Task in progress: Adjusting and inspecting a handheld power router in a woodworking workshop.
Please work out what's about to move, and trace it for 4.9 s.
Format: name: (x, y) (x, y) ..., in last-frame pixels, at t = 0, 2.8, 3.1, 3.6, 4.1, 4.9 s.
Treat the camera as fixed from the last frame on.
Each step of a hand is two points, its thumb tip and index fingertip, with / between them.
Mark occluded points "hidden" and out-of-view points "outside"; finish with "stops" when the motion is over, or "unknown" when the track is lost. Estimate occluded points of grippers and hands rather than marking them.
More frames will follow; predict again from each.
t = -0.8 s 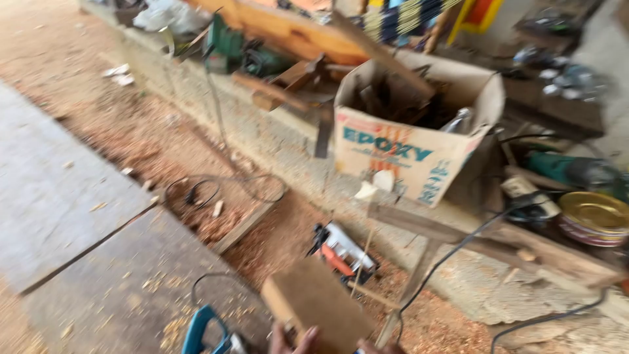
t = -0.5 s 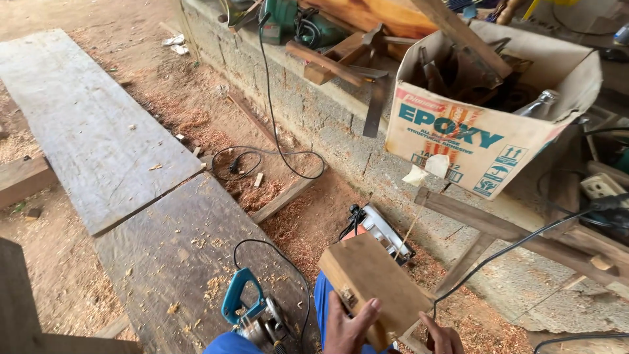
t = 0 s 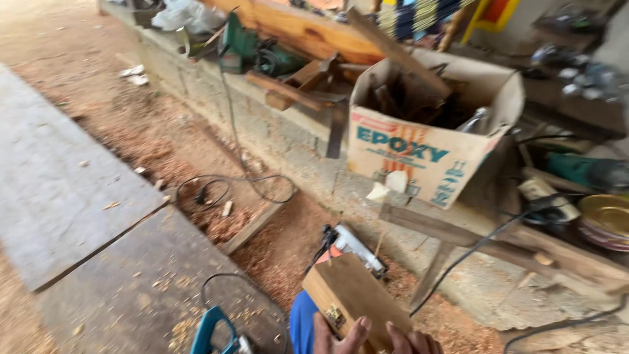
small red router bit: hidden hidden hidden (302, 345) (277, 344) (272, 352)
left hand: (365, 322)/(346, 307) outside outside outside outside outside
right hand: (395, 334)/(400, 320) (446, 212)/(460, 214) (386, 308)/(384, 305) (302, 348)/(299, 337) (279, 343)/(278, 339) (272, 352)/(269, 347)

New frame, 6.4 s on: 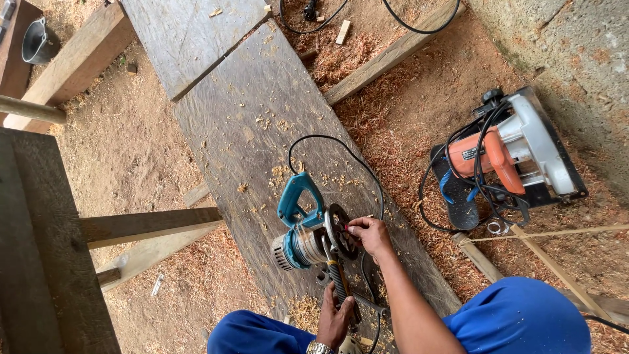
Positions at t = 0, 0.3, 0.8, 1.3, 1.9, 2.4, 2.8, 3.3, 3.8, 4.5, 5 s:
teal-handled power router: (307, 238) (307, 238) (307, 238) (307, 238) (304, 222) (293, 227) (288, 231) stops
left hand: (350, 296)/(336, 281) (350, 295)/(333, 280) (350, 296)/(333, 281) (350, 296)/(335, 280) (316, 241)/(278, 227) (323, 241)/(289, 224) stops
right hand: (349, 229)/(348, 226) (349, 230)/(349, 227) (349, 230)/(348, 229) (348, 232)/(348, 230) (352, 229)/(351, 226) (357, 224)/(355, 222) (365, 224)/(364, 219) (369, 221)/(368, 224) (363, 226)/(360, 222) (366, 220)/(366, 227) (369, 217)/(370, 226)

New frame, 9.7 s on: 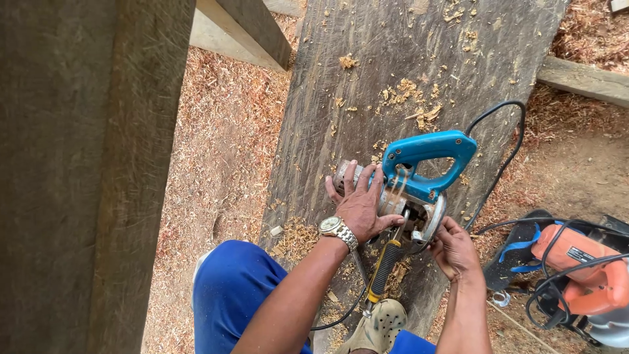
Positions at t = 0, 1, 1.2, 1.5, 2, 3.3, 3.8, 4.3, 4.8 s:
teal-handled power router: (398, 194) (399, 188) (376, 195) (364, 201) (367, 203) (365, 197) stops
small red router bit: hidden (429, 216) (386, 214) (369, 208) (372, 211) (374, 206) stops
locking pliers with yellow and black grip: (385, 265) (381, 275) (363, 284) (344, 281) (347, 281) (346, 283) stops
dark open-end wrench: hidden hidden hidden hidden hidden (368, 221) (376, 209) stops
left hand: (404, 224)/(378, 168) (381, 190)/(359, 161) (339, 191)/(350, 172) (347, 208)/(329, 180) (351, 216)/(321, 187) (369, 216)/(337, 195) stops
right hand: (437, 220)/(433, 220) (433, 224)/(435, 225) (384, 223)/(392, 222) (442, 265)/(440, 262) (366, 285)/(371, 268) (374, 267)/(380, 242) stops

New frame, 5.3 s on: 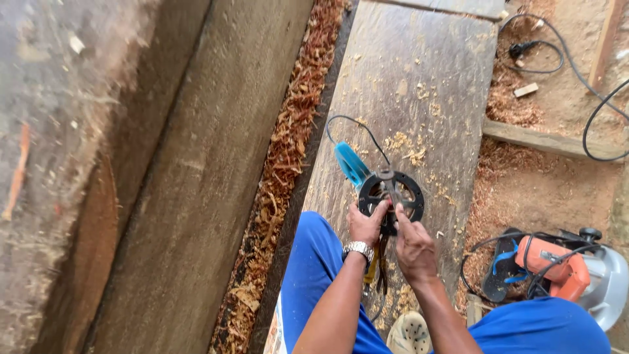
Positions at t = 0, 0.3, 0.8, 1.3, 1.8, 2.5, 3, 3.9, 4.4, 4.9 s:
teal-handled power router: (383, 197) (384, 196) (384, 198) (383, 200) (383, 189) (420, 202) (409, 217) (416, 209) (417, 208) (421, 205)
small red router bit: (389, 201) (390, 201) (390, 202) (390, 205) (391, 193) (451, 227) hidden hidden hidden hidden
locking pliers with yellow and black grip: (375, 267) (376, 267) (376, 268) (375, 271) (374, 234) (420, 241) (423, 256) (427, 253) (428, 251) (432, 240)
dark open-end wrench: (391, 189) (391, 189) (397, 183) (396, 188) (415, 202) (455, 237) (442, 241) (435, 238) (428, 234) (425, 235)
left hand: (388, 203)/(359, 199) (389, 205)/(358, 201) (388, 204)/(359, 201) (383, 206)/(357, 203) (389, 241)/(367, 226) (419, 257)/(418, 234) (435, 271)/(423, 255) (438, 272)/(415, 250) (440, 263)/(414, 247) (443, 242)/(428, 228)
right hand: (403, 224)/(404, 202) (402, 229)/(401, 205) (400, 226)/(403, 204) (400, 227)/(404, 205) (403, 223)/(422, 212) (444, 249)/(448, 249) (435, 260)/(443, 259) (438, 245)/(440, 237) (432, 238)/(429, 232) (429, 237)/(427, 231)

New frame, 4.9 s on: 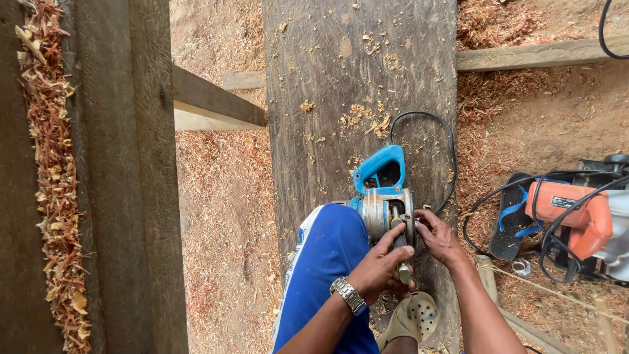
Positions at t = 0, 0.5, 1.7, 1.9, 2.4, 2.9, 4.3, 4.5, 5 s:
teal-handled power router: (383, 206) (386, 203) (401, 210) (404, 211) (400, 210) (392, 209) (376, 204) stops
locking pliers with yellow and black grip: (401, 246) (398, 228) (392, 209) (394, 207) (390, 201) (391, 183) (391, 185) (391, 184) (393, 200)
dark open-end wrench: (411, 220) (417, 232) (424, 238) hidden hidden hidden hidden hidden hidden
silver open-end wrench: hidden (403, 279) (403, 279) (403, 279) (430, 264) (465, 252) (397, 191) (398, 188) hidden
left hand: (410, 252)/(399, 227) (404, 209)/(407, 212) (383, 196)/(397, 202) (383, 203)/(398, 197) (397, 218)/(395, 187) (407, 193)/(400, 176) (405, 187)/(401, 177) (401, 185)/(400, 175) (408, 196)/(402, 203)
right hand: (415, 223)/(414, 214) (407, 235)/(417, 225) (442, 236)/(442, 240) (404, 268)/(411, 274) (425, 286)/(427, 283) (523, 279)/(527, 261) (421, 176)/(420, 174) (418, 176)/(418, 175) (406, 154)/(406, 176)

